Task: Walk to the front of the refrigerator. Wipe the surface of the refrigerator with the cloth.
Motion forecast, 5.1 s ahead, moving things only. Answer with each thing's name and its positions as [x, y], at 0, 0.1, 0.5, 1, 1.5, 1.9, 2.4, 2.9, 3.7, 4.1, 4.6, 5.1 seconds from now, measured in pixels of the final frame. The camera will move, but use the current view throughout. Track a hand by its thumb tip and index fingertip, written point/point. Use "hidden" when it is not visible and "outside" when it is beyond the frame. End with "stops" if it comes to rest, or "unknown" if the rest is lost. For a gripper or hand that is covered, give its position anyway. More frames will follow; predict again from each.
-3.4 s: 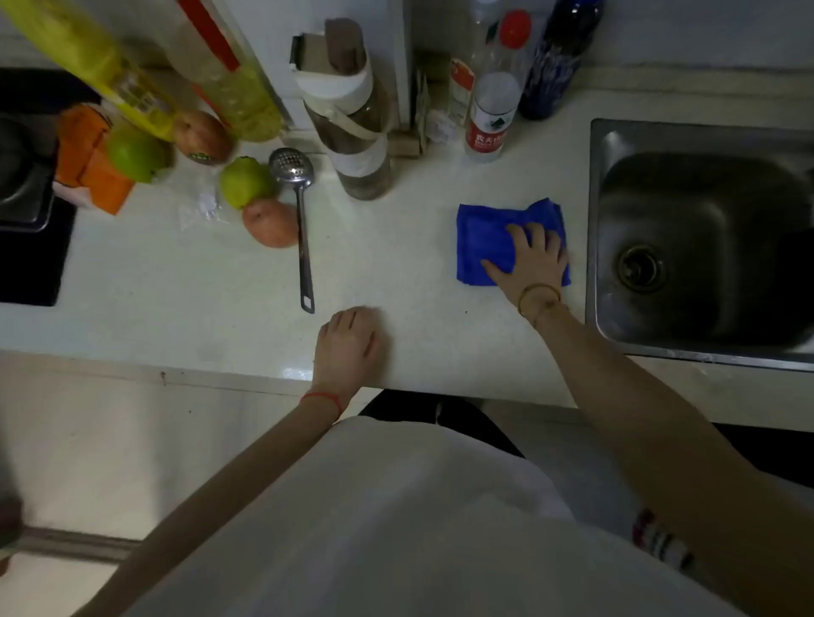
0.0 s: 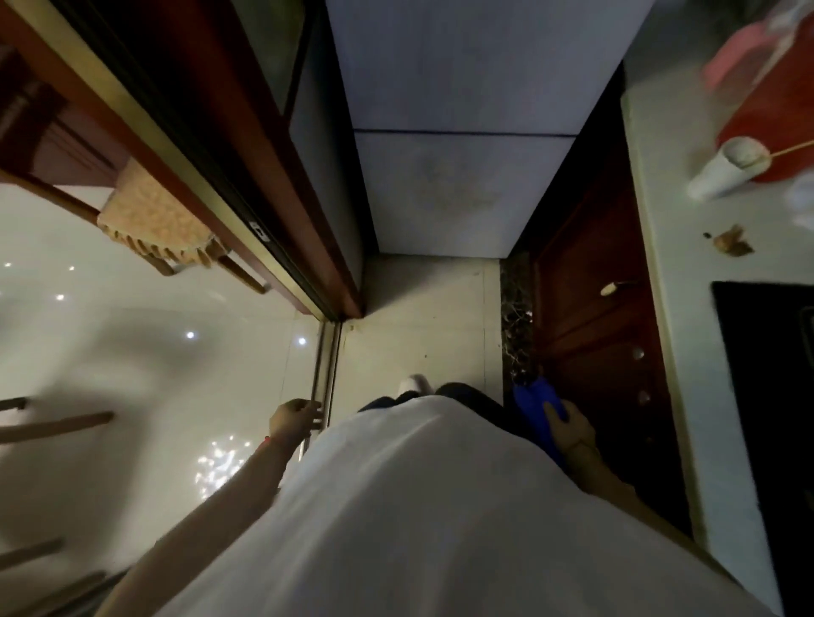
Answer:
blue cloth: [539, 410] [531, 382] [529, 285] outside hidden outside outside outside outside outside hidden outside
left hand: [315, 408]/[321, 415] [315, 372]/[320, 379] [345, 266]/[349, 277] outside outside unknown
right hand: [547, 409]/[557, 406] [541, 376]/[550, 376] [535, 280]/[546, 288] outside unknown

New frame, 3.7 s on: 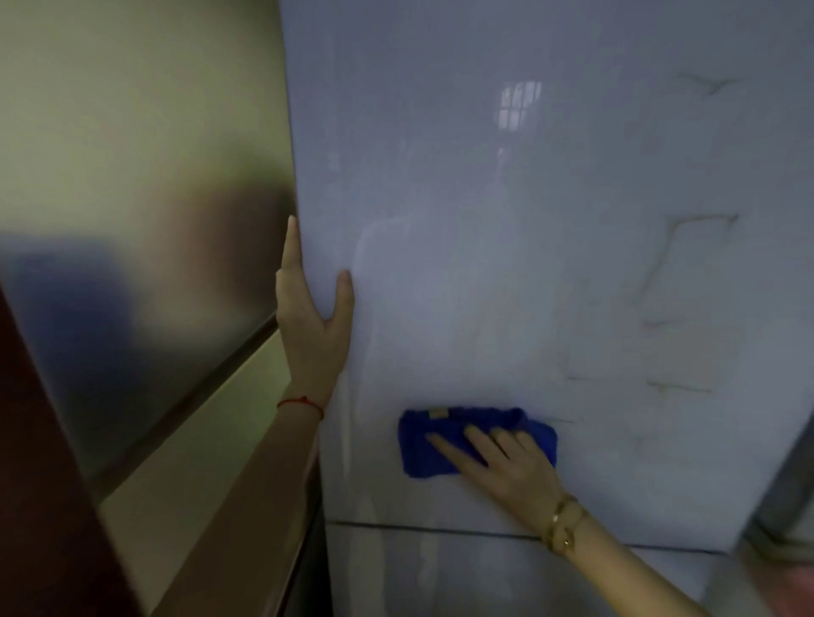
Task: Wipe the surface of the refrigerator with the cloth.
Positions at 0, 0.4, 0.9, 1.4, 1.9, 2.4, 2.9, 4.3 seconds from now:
blue cloth: [473, 439] [490, 399] [499, 171] [462, 219] [473, 265] [477, 405] [503, 418] [543, 261]
left hand: [344, 271]/[292, 229] [344, 272]/[291, 228] [346, 268]/[290, 220] [346, 269]/[288, 220] [344, 269]/[288, 220] [345, 284]/[288, 239] [345, 285]/[289, 241] [368, 231]/[302, 178]
right hand: [476, 432]/[435, 419] [482, 402]/[471, 382] [490, 193]/[497, 143] [450, 254]/[459, 202] [458, 288]/[450, 247] [470, 421]/[453, 391] [502, 424]/[484, 401] [527, 265]/[528, 225]

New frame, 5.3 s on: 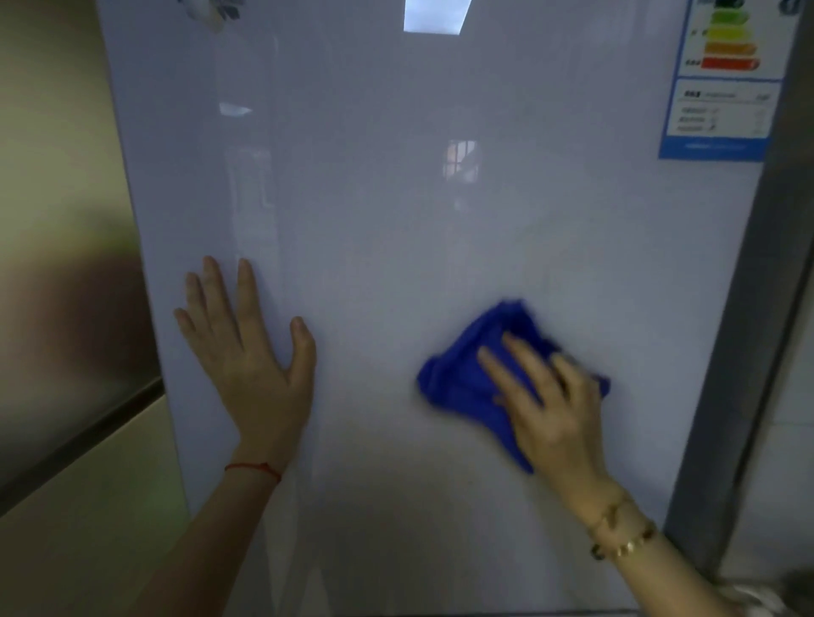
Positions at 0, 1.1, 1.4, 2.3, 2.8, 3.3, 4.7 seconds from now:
blue cloth: [506, 377] [594, 372] [470, 503] [417, 303] [373, 278] [432, 360] outside
left hand: [288, 313]/[233, 268] [296, 332]/[246, 287] [295, 333]/[247, 289] [295, 331]/[246, 287] [295, 332]/[247, 287] [283, 407]/[243, 365] outside
right hand: [497, 380]/[488, 345] [591, 376]/[601, 342] [470, 505]/[437, 489] [401, 310]/[398, 268] [356, 286]/[348, 243] [408, 376]/[411, 339] outside

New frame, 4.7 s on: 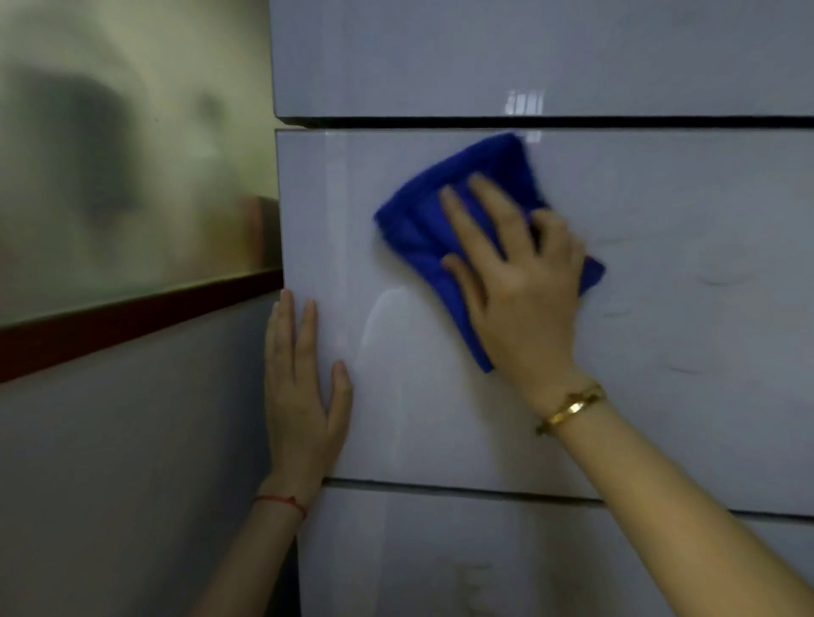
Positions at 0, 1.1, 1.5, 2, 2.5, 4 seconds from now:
blue cloth: [481, 242] [489, 349] [648, 306] [595, 272] [580, 343] [476, 338]
right hand: [458, 241]/[466, 189] [472, 352]/[473, 308] [631, 294]/[656, 247] [574, 270]/[590, 222] [546, 339]/[566, 291] [454, 341]/[451, 295]

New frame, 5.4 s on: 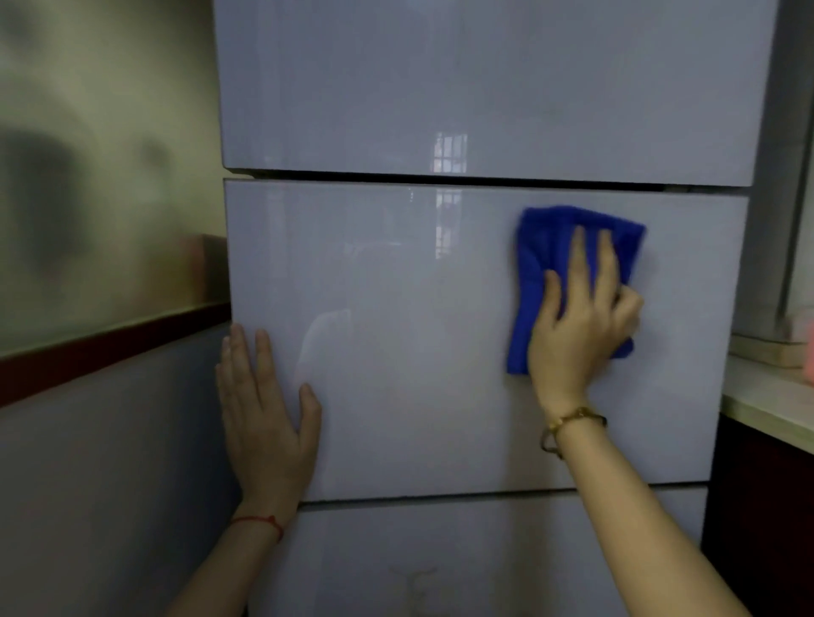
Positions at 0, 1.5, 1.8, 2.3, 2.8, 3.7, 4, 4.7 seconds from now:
blue cloth: [572, 282] [447, 585] outside outside outside [470, 591] outside [517, 582]
left hand: [297, 380]/[250, 334] [312, 597]/[292, 557] [311, 596]/[291, 557] [315, 597]/[288, 557] [328, 613]/[300, 573] stops
right hand: [562, 269]/[584, 235] [434, 583]/[429, 560] outside outside outside/[421, 613] [455, 586]/[455, 566] outside [499, 579]/[514, 548]

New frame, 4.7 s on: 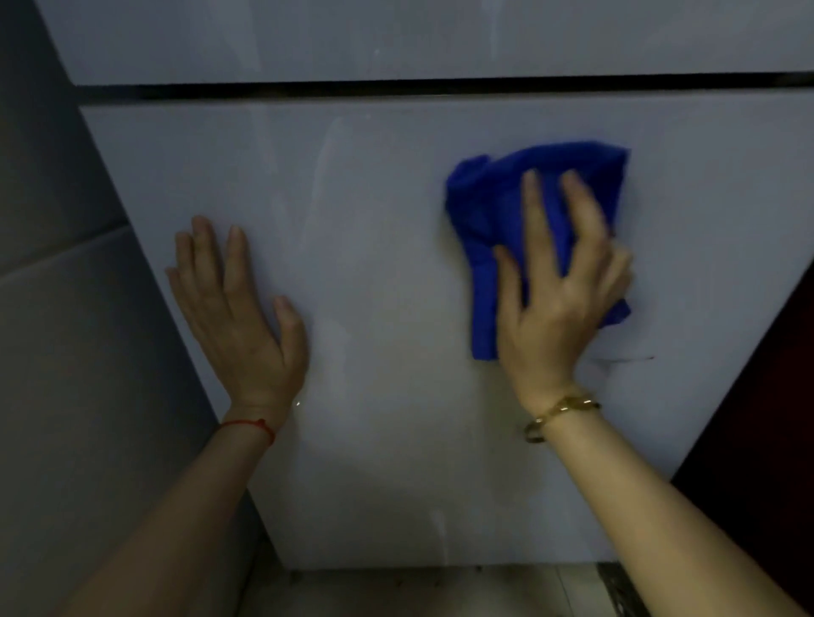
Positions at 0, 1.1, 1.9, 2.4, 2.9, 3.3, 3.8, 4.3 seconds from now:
blue cloth: [539, 235] [491, 328] [459, 422] [464, 365] [516, 381] [581, 417] [513, 398] [440, 366]
right hand: [512, 235]/[541, 185] [481, 330]/[469, 292] [467, 410]/[421, 402] [472, 359]/[436, 335] [515, 381]/[504, 345] [563, 419]/[589, 380] [523, 402]/[490, 373] [444, 362]/[403, 342]

